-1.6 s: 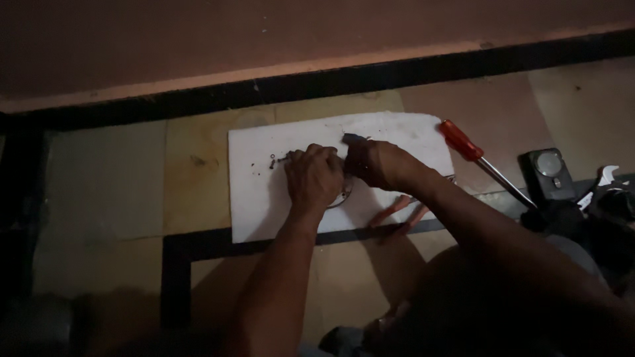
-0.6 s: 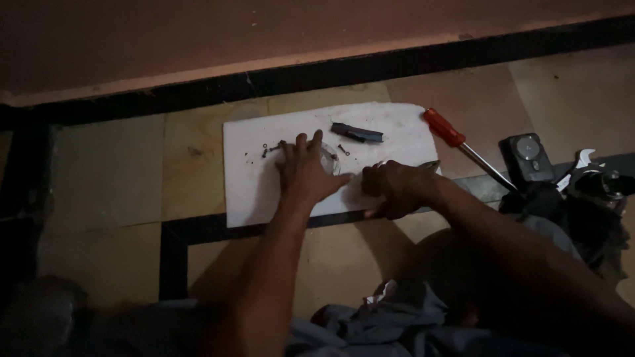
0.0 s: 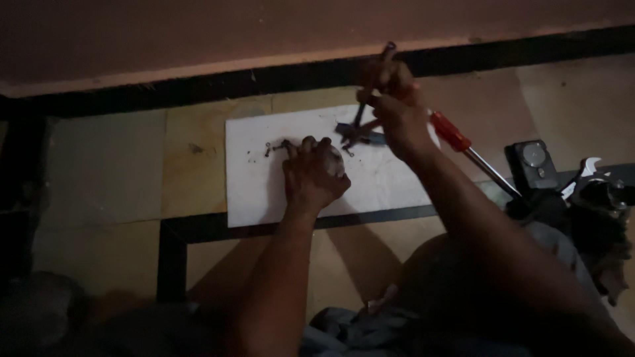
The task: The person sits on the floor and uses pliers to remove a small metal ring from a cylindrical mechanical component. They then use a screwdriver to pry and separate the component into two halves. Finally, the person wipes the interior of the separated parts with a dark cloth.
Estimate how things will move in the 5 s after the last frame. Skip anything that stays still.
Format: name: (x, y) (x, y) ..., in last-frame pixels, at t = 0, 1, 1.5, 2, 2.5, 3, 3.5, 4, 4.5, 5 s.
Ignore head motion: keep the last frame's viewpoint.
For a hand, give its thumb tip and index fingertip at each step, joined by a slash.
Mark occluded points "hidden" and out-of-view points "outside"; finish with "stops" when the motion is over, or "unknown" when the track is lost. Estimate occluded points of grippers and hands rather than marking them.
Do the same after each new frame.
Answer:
red-handled pliers: (369, 99) (323, 134) (352, 113) (367, 113) (339, 116) (314, 129) (335, 129) (342, 133) (338, 123) (318, 122)
left hand: (342, 178)/(327, 143) (343, 177)/(334, 148) (346, 175)/(327, 144) (343, 174)/(327, 136) (342, 177)/(325, 147) (345, 179)/(330, 141) (344, 181)/(322, 140) (349, 165)/(327, 136) (353, 168)/(329, 144) (348, 180)/(333, 146)
right hand: (381, 108)/(378, 87) (326, 147)/(330, 138) (338, 110)/(344, 107) (352, 116)/(362, 109) (335, 133)/(334, 112) (320, 137)/(327, 128) (312, 139)/(311, 138) (330, 139)/(335, 130) (329, 139)/(331, 128) (322, 141)/(329, 130)

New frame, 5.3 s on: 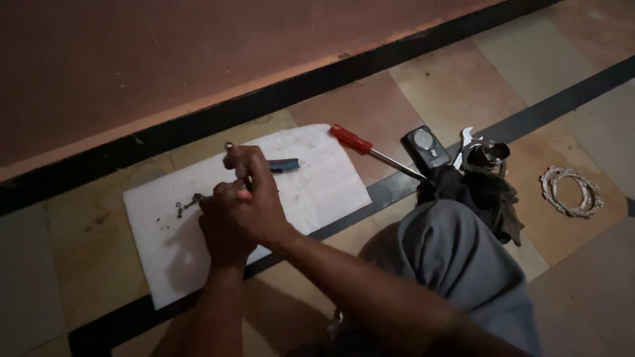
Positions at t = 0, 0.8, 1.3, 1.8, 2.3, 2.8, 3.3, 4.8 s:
red-handled pliers: (240, 178) (222, 178) (240, 176) (253, 155) (262, 156) (258, 159) (233, 172) (229, 175)
left hand: (269, 203)/(234, 186) (266, 216)/(238, 182) (267, 218)/(233, 181) (265, 216)/(238, 187) stops
right hand: (227, 191)/(229, 168) (216, 189)/(229, 180) (231, 178)/(240, 177) (255, 154)/(246, 145) (272, 161)/(270, 146) (264, 168)/(265, 154) (245, 160)/(239, 158) (240, 160)/(231, 160)

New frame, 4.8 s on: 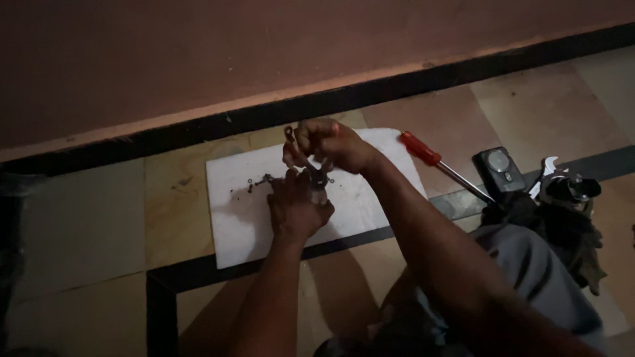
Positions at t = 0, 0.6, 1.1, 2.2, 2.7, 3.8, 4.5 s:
red-handled pliers: (309, 161) (279, 193) (271, 205) (333, 145) (333, 151) (381, 221) (381, 221)
right hand: (320, 149)/(311, 148) (280, 194)/(278, 186) (294, 246)/(270, 222) (333, 155)/(339, 143) (335, 152)/(330, 143) (327, 190)/(321, 170) (320, 191)/(317, 178)

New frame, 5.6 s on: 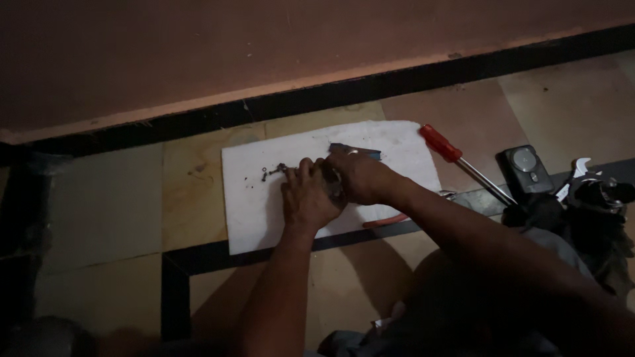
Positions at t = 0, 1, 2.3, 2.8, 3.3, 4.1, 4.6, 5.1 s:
silver round metal cover: (330, 185) (335, 189) (336, 186) (312, 173) (265, 196) (267, 201) (269, 202) (262, 201)
metal coil spring: hidden hidden hidden hidden (315, 185) (354, 173) (378, 165) (378, 165)
left hand: (346, 201)/(319, 162) (345, 198)/(321, 160) (342, 199)/(321, 159) (333, 178)/(299, 147) (237, 181)/(250, 167) (242, 187)/(243, 176) (244, 188)/(242, 177) (328, 218)/(286, 167)
right hand: (335, 184)/(329, 164) (336, 179)/(347, 177) (349, 175)/(337, 152) (355, 195)/(341, 153) (328, 208)/(323, 164) (350, 197)/(348, 166) (333, 214)/(321, 192) (327, 203)/(317, 190)

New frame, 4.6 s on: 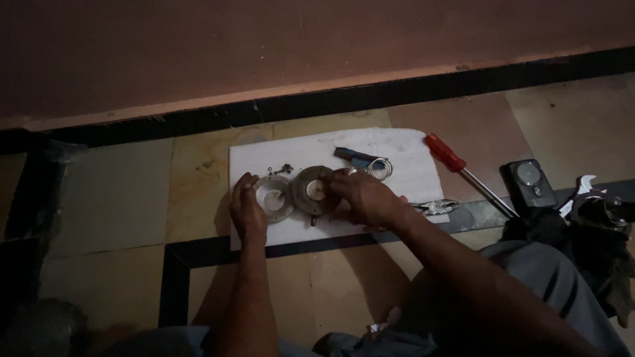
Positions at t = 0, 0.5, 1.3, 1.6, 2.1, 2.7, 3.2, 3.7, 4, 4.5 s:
round metal housing body: (314, 195) (313, 192) (315, 186) (318, 191) (325, 190) (325, 193) (322, 192) (320, 191) (320, 189) (330, 182)
left hand: (249, 183)/(247, 174) (329, 217)/(291, 166) (298, 174)/(306, 153) (315, 184)/(323, 164) (328, 192)/(333, 180) (324, 187)/(332, 176) (316, 181)/(324, 170) (318, 179)/(329, 171) (305, 166)/(320, 162) (327, 154)/(337, 163)
right hand: (335, 214)/(324, 192) (329, 202)/(320, 190) (317, 215)/(322, 177) (326, 206)/(329, 164) (330, 205)/(345, 179) (331, 199)/(346, 182) (327, 202)/(328, 169) (322, 209)/(333, 178) (321, 209)/(324, 180) (320, 203)/(331, 158)

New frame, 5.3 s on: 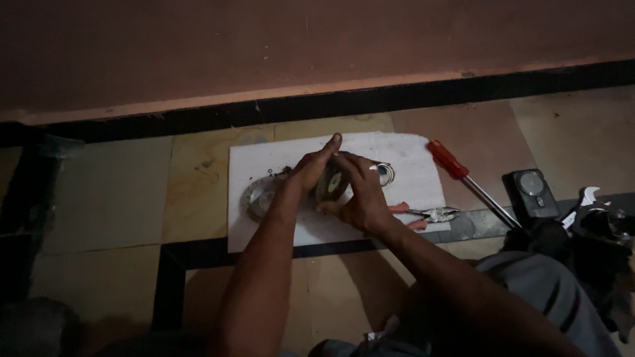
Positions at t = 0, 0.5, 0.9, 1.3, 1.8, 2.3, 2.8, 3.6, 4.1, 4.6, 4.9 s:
round metal housing body: (331, 184) (337, 187) (334, 188) (333, 189) (330, 185) (329, 180) (324, 177) (318, 175) (328, 185) (321, 195) (322, 194)
left hand: (337, 136)/(342, 155) (356, 142)/(360, 162) (353, 138)/(354, 159) (356, 137)/(359, 162) (348, 135)/(349, 157) (343, 135)/(351, 156) (327, 134)/(328, 144) (312, 132)/(323, 146) (304, 156)/(327, 170) (306, 178)/(321, 173) (307, 179)/(324, 174)
right hand: (323, 208)/(336, 157) (327, 203)/(339, 170) (328, 207)/(332, 169) (327, 205)/(327, 179) (325, 207)/(325, 182) (322, 202)/(328, 177) (327, 196)/(332, 158) (334, 196)/(336, 158) (353, 163)/(349, 164) (332, 190)/(332, 182) (342, 179)/(342, 182)

